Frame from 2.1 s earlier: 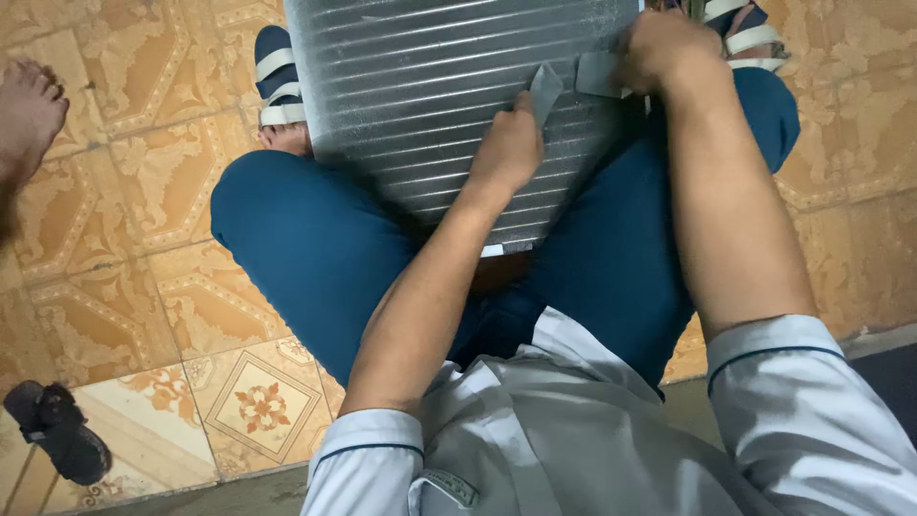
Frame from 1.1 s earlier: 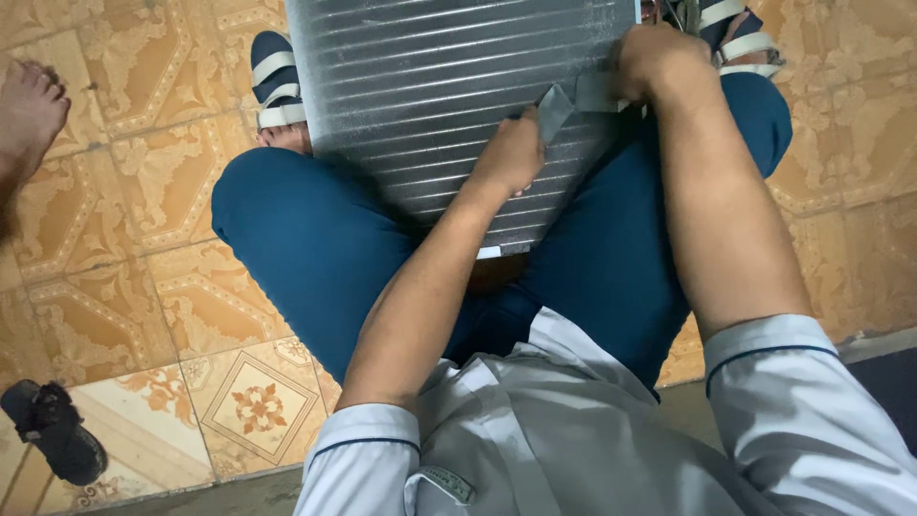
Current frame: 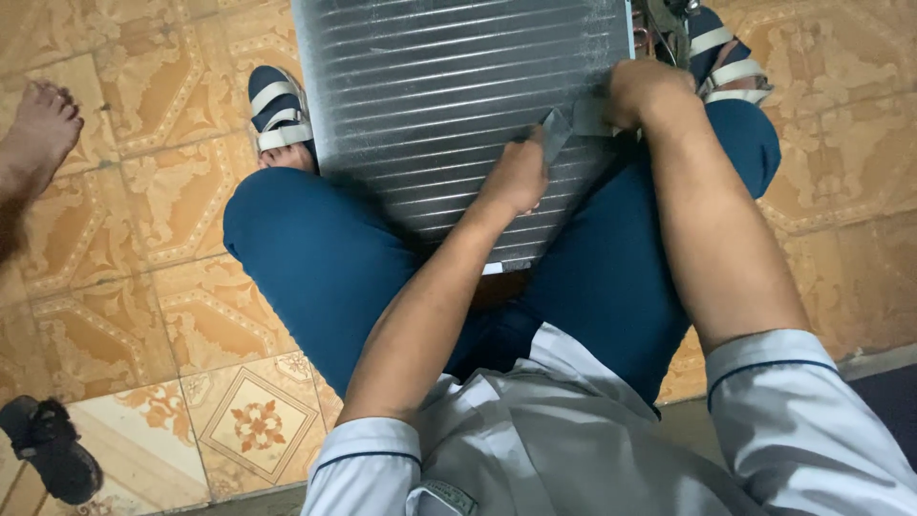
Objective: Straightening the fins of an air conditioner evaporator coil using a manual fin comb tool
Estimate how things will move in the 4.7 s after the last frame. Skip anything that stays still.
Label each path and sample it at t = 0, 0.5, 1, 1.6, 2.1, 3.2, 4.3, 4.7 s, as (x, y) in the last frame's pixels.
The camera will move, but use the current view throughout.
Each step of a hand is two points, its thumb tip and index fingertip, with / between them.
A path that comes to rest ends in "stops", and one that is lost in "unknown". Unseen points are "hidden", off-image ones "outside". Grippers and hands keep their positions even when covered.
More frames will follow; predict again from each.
metal fin scraper with white band: (602, 116) (602, 118) (602, 112) (606, 105) (610, 122) (610, 117) (606, 133) (608, 90)
left hand: (540, 166)/(543, 133) (540, 165)/(550, 141) (536, 160)/(548, 139) (530, 157)/(526, 115) (528, 156)/(533, 114) (535, 168)/(541, 133) (533, 174)/(545, 141) (529, 176)/(535, 131)
right hand: (629, 119)/(632, 108) (640, 121)/(633, 108) (636, 118)/(623, 108) (653, 121)/(636, 110) (636, 130)/(643, 131) (655, 120)/(652, 119) (629, 134)/(639, 129) (618, 103)/(646, 80)

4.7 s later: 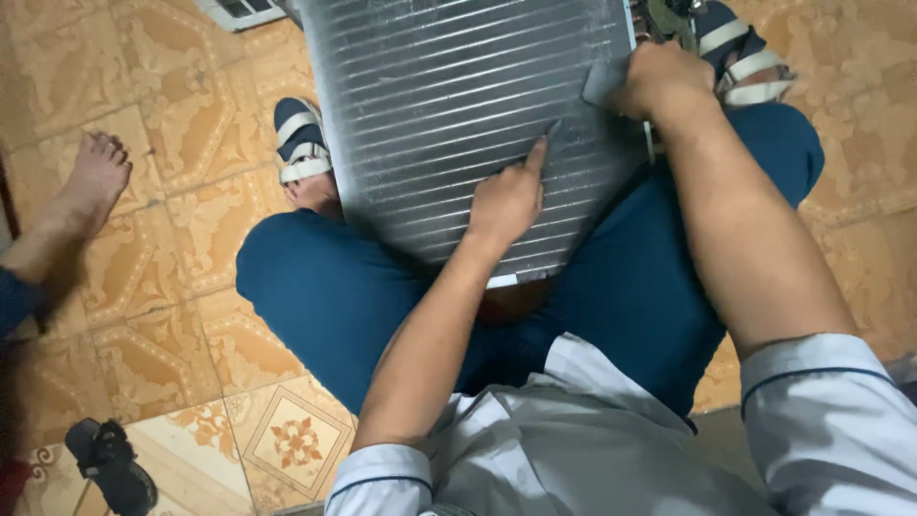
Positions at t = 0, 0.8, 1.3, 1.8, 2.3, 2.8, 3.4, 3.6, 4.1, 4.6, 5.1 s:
dark metal fin scraper: (547, 139) (519, 138) (545, 133) (553, 144) (554, 143) (560, 144) (560, 148) (561, 148) (562, 147) (552, 139) (519, 175)
metal fin scraper with white band: (609, 89) (592, 103) (610, 103) (613, 119) (609, 120) (610, 119) (609, 120) (607, 121) (606, 122) (598, 124) (592, 130)
left hand: (532, 182)/(536, 137) (514, 188)/(513, 150) (543, 189)/(540, 141) (540, 192)/(550, 149) (543, 191)/(549, 144) (550, 191)/(553, 146) (553, 194)/(554, 144) (551, 191)/(554, 143) (553, 189)/(557, 143) (547, 190)/(546, 139) (502, 213)/(518, 195)
right hand: (620, 101)/(648, 76) (609, 108)/(614, 103) (654, 114)/(642, 111) (653, 125)/(654, 129) (638, 124)/(637, 136) (643, 117)/(650, 117) (633, 122)/(634, 117) (622, 122)/(633, 127) (616, 119)/(624, 126) (610, 122)/(621, 133) (596, 131)/(606, 124)

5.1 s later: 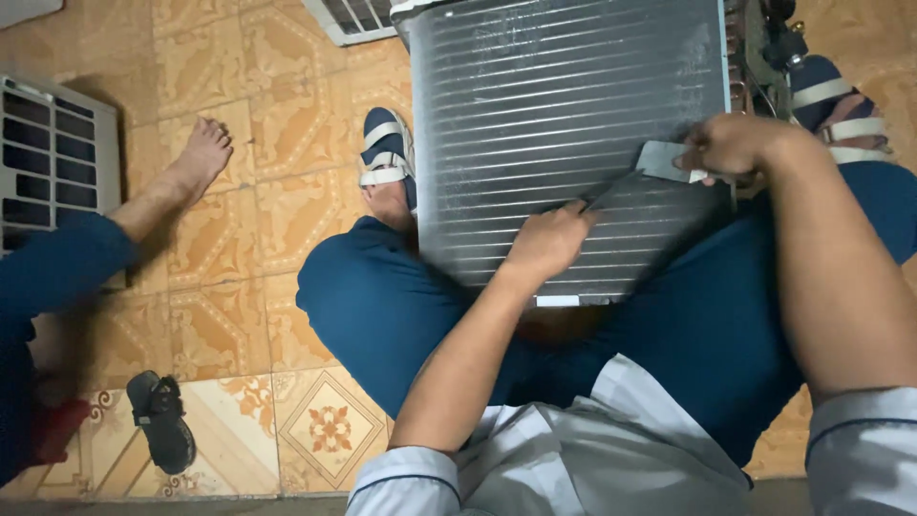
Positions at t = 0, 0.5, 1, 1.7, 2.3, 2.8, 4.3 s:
dark metal fin scraper: (599, 196) (552, 159) (412, 159) (427, 188) (428, 187) (430, 183) (432, 174)
metal fin scraper with white band: (678, 163) (663, 154) (550, 137) (506, 167) (486, 185) (488, 186) (485, 175)
left hand: (576, 231)/(594, 216) (518, 212)/(550, 169) (384, 204)/(408, 146) (395, 209)/(397, 194) (399, 207)/(404, 182) (404, 199)/(407, 182) (403, 209)/(410, 181)
right hand: (682, 165)/(692, 160) (658, 147)/(684, 144) (556, 175)/(556, 143) (514, 190)/(511, 173) (490, 196)/(492, 166) (495, 205)/(489, 165) (490, 195)/(490, 157)

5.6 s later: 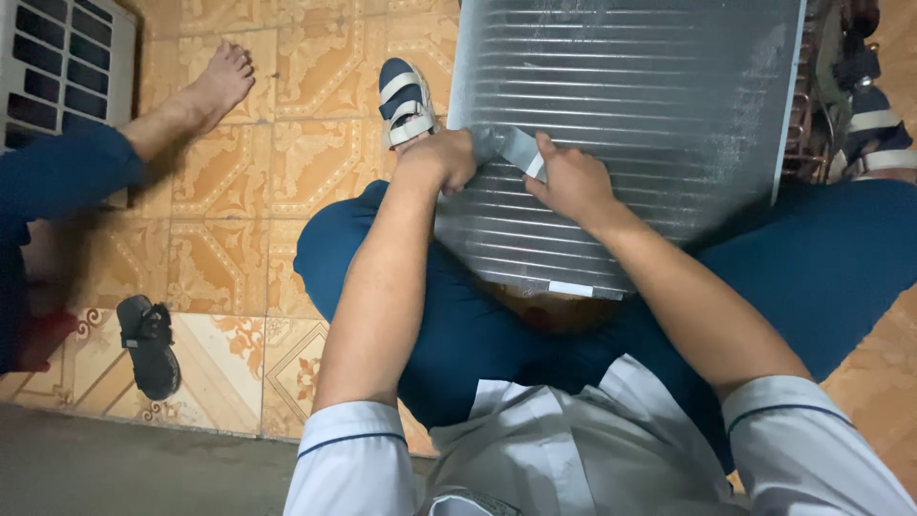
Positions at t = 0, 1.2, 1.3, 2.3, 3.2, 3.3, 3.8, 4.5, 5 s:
dark metal fin scraper: (481, 145) (478, 143) (480, 142) (466, 83) (490, 149) stops
metal fin scraper with white band: (529, 156) (527, 154) (528, 153) (534, 154) (538, 151) stops
left hand: (446, 197)/(453, 179) (458, 161)/(454, 150) (461, 161)/(456, 152) (459, 125)/(473, 123) (463, 178)/(490, 156) (457, 185)/(481, 146) (472, 167)/(476, 151) (475, 165)/(477, 156) (477, 168)/(478, 161)
right hand: (527, 180)/(543, 138) (530, 177)/(537, 136) (531, 178)/(537, 136) (533, 177)/(547, 140) (539, 173)/(552, 134) (541, 174)/(555, 134) stops

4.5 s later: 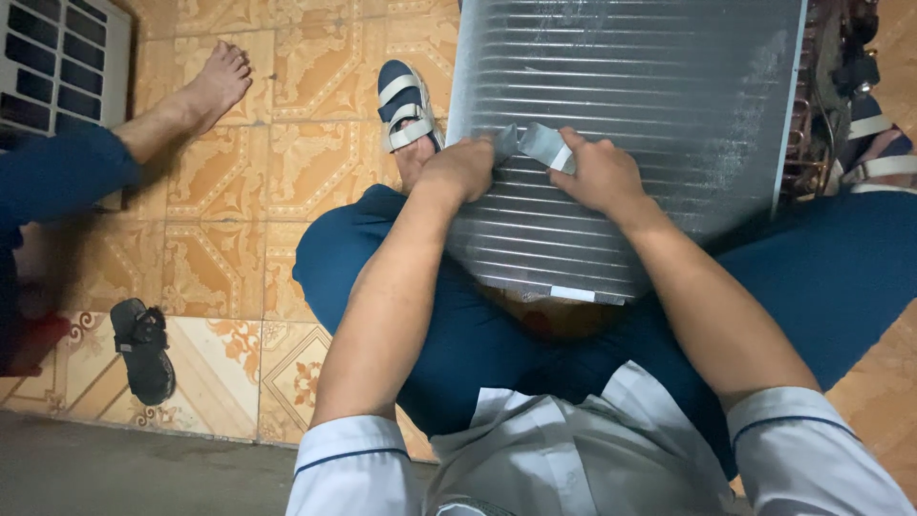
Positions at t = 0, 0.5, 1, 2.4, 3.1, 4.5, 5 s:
dark metal fin scraper: (500, 145) (499, 145) (504, 139) (538, 206) (483, 132) (472, 121) (480, 149)
metal fin scraper with white band: (552, 149) (550, 151) (552, 151) (544, 132) (549, 125) (553, 143) (556, 144)
left hand: (480, 167)/(482, 158) (482, 171)/(483, 164) (471, 158)/(489, 137) (525, 201)/(492, 194) (463, 139)/(466, 136) (454, 141)/(454, 129) (457, 167)/(458, 148)
right hand: (552, 176)/(562, 135) (554, 176)/(562, 135) (550, 177)/(565, 137) (556, 163)/(563, 94) (561, 141)/(567, 144) (570, 154)/(567, 134) (570, 158)/(571, 132)

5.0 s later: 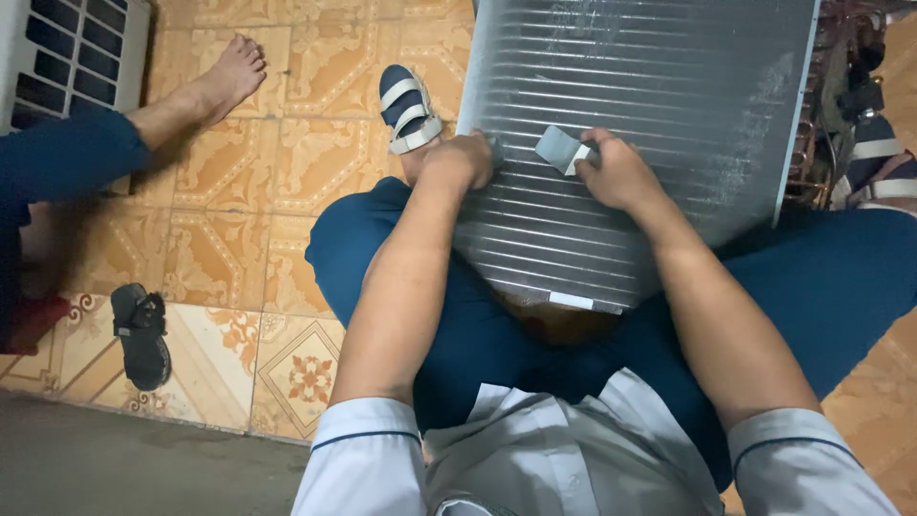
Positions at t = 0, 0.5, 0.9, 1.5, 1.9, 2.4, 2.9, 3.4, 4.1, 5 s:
dark metal fin scraper: (493, 152) (487, 154) (492, 156) (500, 149) (500, 145) (506, 144) (498, 17) (501, 141) (509, 144) (510, 145)
metal fin scraper with white band: (569, 152) (567, 150) (563, 148) (554, 150) (551, 155) (550, 159) (558, 143) (553, 154) stops
left hand: (470, 169)/(471, 150) (469, 168)/(466, 156) (472, 177)/(471, 154) (478, 170)/(479, 150) (476, 172)/(479, 156) (483, 169)/(486, 153) (486, 93)/(484, 27) (480, 166)/(481, 153) (483, 181)/(491, 149) (490, 177)/(489, 153)
right hand: (582, 167)/(584, 141) (576, 168)/(573, 154) (577, 161)/(569, 153) (570, 174)/(562, 155) (559, 179)/(557, 159) (548, 190)/(551, 162) (565, 172)/(559, 142) (564, 177)/(556, 150) (557, 184)/(552, 159) (556, 182)/(551, 160)

